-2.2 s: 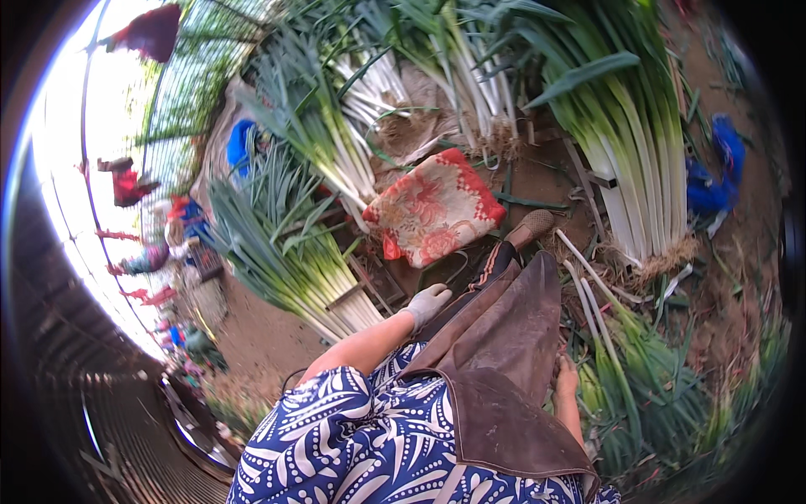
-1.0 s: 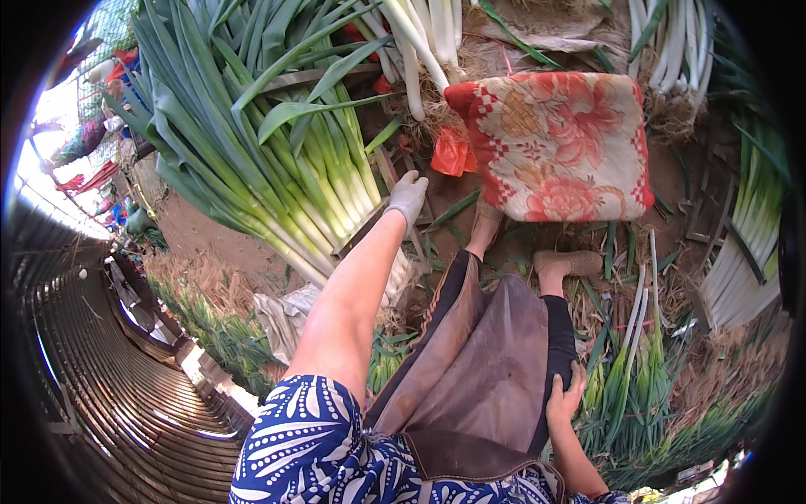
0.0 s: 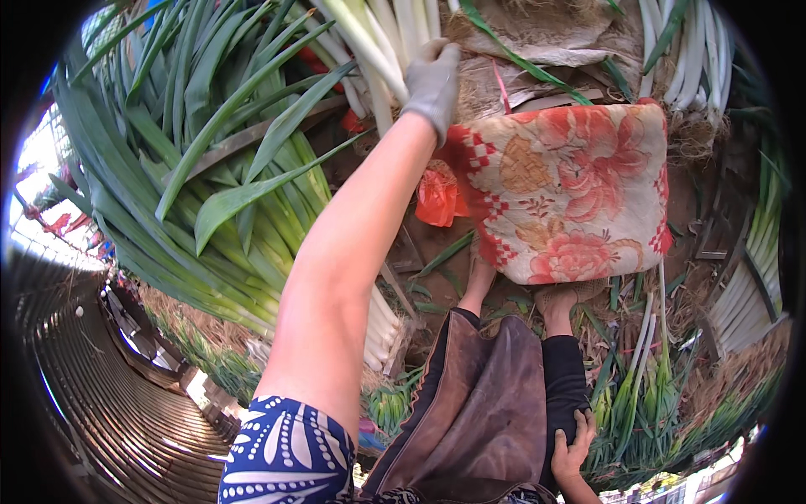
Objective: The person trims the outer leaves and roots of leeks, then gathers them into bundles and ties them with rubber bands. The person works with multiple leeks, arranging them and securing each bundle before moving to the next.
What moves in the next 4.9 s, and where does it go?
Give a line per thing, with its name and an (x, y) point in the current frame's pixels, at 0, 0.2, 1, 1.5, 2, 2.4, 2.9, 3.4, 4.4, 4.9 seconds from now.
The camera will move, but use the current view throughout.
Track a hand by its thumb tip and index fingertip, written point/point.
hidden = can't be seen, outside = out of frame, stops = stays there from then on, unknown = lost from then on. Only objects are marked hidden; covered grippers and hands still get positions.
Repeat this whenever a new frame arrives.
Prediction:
pink plastic tie string: (502, 91) (524, 102) (671, 231) (652, 441) (634, 411) (641, 445) (672, 415) (657, 348) (651, 387) (646, 390)
thick white leek: (646, 353) (646, 353) (646, 353) (646, 353) (646, 353) (646, 353) (646, 353) (646, 353) (619, 350) (616, 367)
long white leek with green leaves: (639, 343) (639, 343) (639, 343) (639, 343) (639, 343) (639, 343) (639, 343) (639, 343) (619, 349) (614, 366)
thin white leek: (662, 309) (662, 309) (662, 309) (662, 309) (662, 309) (662, 309) (662, 309) (662, 309) (621, 339) (618, 357)
left hand: (453, 49)/(451, 48) (510, 60)/(503, 62) (637, 302)/(653, 291) (485, 491)/(485, 478) (576, 426)/(569, 414) (713, 408)/(711, 396) (730, 335)/(730, 322) (744, 310)/(741, 306) (743, 311)/(740, 309) (732, 323)/(731, 314)
right hand: (558, 437)/(576, 416) (555, 440)/(573, 419) (554, 430)/(570, 416) (635, 466)/(628, 455) (616, 436)/(614, 430) (604, 445)/(605, 436) (629, 389)/(629, 384) (659, 268)/(648, 264) (631, 325)/(612, 321) (614, 381)/(601, 379)

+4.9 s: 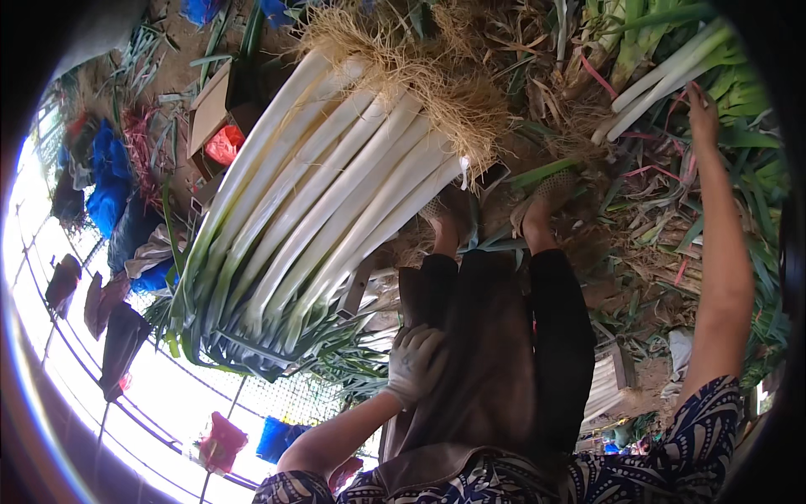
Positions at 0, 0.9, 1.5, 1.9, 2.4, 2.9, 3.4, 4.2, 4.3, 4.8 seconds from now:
pink plastic tie string: (655, 170) (508, 353) (569, 279) (645, 148) (645, 148) (645, 148) (645, 148) (645, 148) hidden hidden
thick white leek: (665, 71) (663, 70) (663, 70) (663, 70) (665, 79) (675, 99) (637, 102) hidden hidden (229, 270)
long white leek with green leaves: (665, 88) (670, 61) stops
thin white leek: (649, 93) (556, 127) stops
left hand: (445, 353)/(442, 336) (293, 228)/(263, 205) (271, 225)/(266, 215) (262, 221)/(252, 207) (257, 223)/(247, 208) (260, 219)/(250, 204) (260, 222)/(248, 206) (280, 208)/(265, 190) (282, 207)/(264, 189) (297, 206)/(283, 193)
right hand: (685, 85)/(692, 91) (613, 268)/(606, 263) (618, 272)/(626, 270) (649, 107)/(654, 112) (662, 83)/(655, 88) (672, 117)/(657, 116) (643, 99)/(642, 106) unknown

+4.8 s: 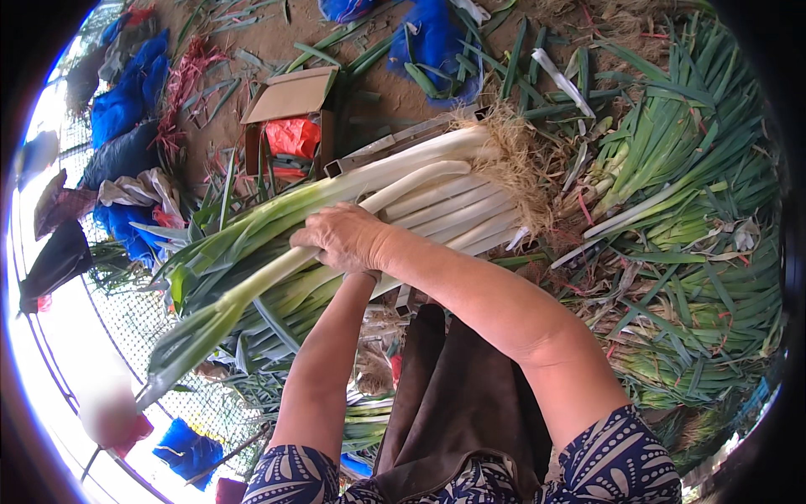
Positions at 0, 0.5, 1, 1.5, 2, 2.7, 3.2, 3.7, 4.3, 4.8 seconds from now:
thick white leek: (321, 237) (337, 203) (317, 241) (336, 225) (357, 209) (357, 209) hidden hidden hidden hidden
left hand: (382, 218)/(372, 203) (389, 223)/(378, 210) (359, 260)/(351, 242) (307, 244)/(299, 230) (314, 246)/(311, 222) (296, 212)/(289, 195) (304, 217)/(292, 194) (322, 225)/(304, 196) (363, 289)/(361, 255) (355, 290)/(352, 257)
right hand: (320, 257)/(300, 245) (359, 221)/(343, 200) (377, 228)/(362, 211) (378, 216)/(372, 202) (431, 157)/(434, 138) (426, 162)/(426, 141) (379, 257)/(375, 231) (378, 255)/(373, 230) (399, 262)/(399, 241) (542, 264)/(537, 259)

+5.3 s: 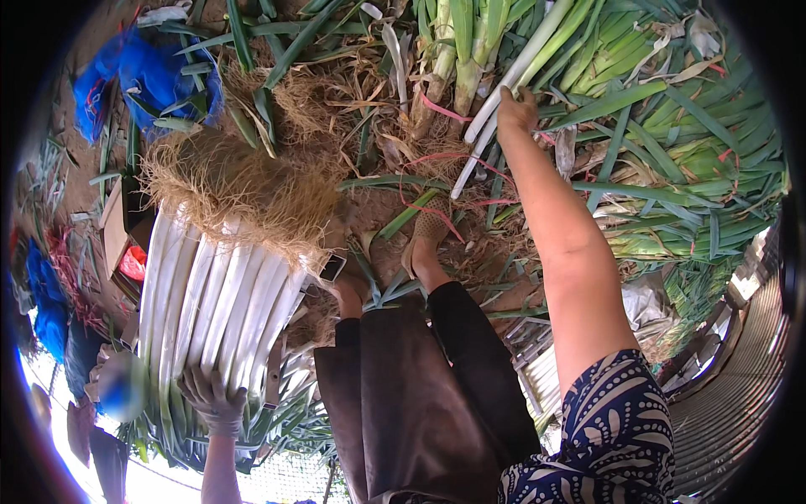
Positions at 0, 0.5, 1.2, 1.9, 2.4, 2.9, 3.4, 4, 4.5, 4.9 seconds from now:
long white leek with green leaves: (514, 78) (532, 77) (177, 461) (191, 467) (207, 414) (225, 445) (249, 422) (261, 388) (266, 372) (253, 379)
white strip of leek skin: hidden hidden hidden hidden (498, 268) (607, 213) stops
left hand: (243, 387)/(212, 368) (245, 386)/(215, 368) (217, 422)/(188, 376) (181, 380)/(178, 352) (161, 389)/(157, 368) (178, 453)/(167, 440) (243, 450)/(230, 439) (249, 400)/(261, 381) (267, 387)/(275, 369) (254, 402)/(248, 384)
right hand: (500, 90)/(523, 94) (515, 73)/(513, 76) (367, 479)/(346, 438) (258, 406)/(245, 408) (547, 280)/(547, 271) (525, 337)/(523, 304) (278, 325)/(287, 315) (292, 270)/(307, 273) (299, 266)/(315, 271) (304, 262)/(311, 270)

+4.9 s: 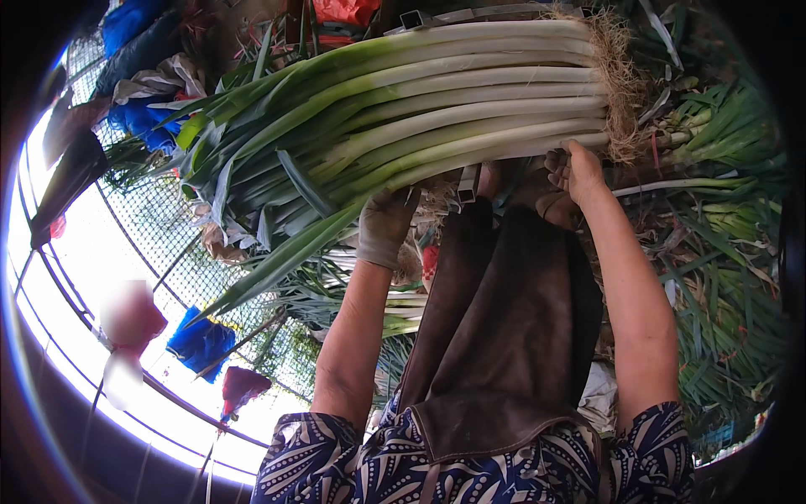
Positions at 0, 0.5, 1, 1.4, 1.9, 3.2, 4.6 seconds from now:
pink plastic tie string: (646, 232) (646, 232) (646, 232) (646, 232) (655, 218) hidden hidden
long white leek with green leaves: (441, 166) (469, 154) (490, 147) (490, 147) (490, 147) hidden hidden
left hand: (379, 190)/(392, 170) (428, 203)/(421, 184) (440, 164)/(447, 139) (432, 164)/(433, 135) (432, 169)/(432, 138) (513, 5)/(508, 10) (470, 50)/(464, 48)
right hand: (562, 138)/(553, 145) (557, 134)/(548, 148) (562, 183)/(553, 186) (642, 207)/(630, 208) (655, 228)/(652, 223) (562, 185)/(563, 185) (521, 162)/(518, 162)

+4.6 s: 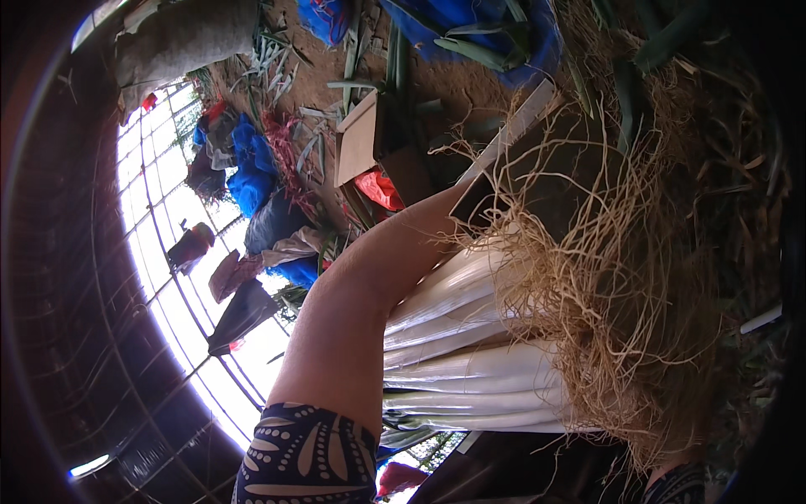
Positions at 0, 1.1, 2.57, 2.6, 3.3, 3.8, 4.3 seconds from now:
pink plastic tie string: hidden (435, 128) (278, 22) (272, 19) (420, 372) (399, 376) (432, 351)
large stack of leeks: (466, 346) (466, 346) (466, 346) (466, 346) (466, 346) (428, 348) (429, 349)
left hand: (521, 195)/(520, 186) (465, 222)/(447, 165) outside outside (600, 403)/(608, 385) (611, 432)/(618, 412) (599, 449)/(615, 437)
right hand: (639, 306)/(639, 302) (630, 317)/(641, 302) (649, 414)/(641, 415) (651, 412)/(643, 413) (627, 456)/(629, 454) (596, 437)/(606, 433) (568, 381)/(555, 358)

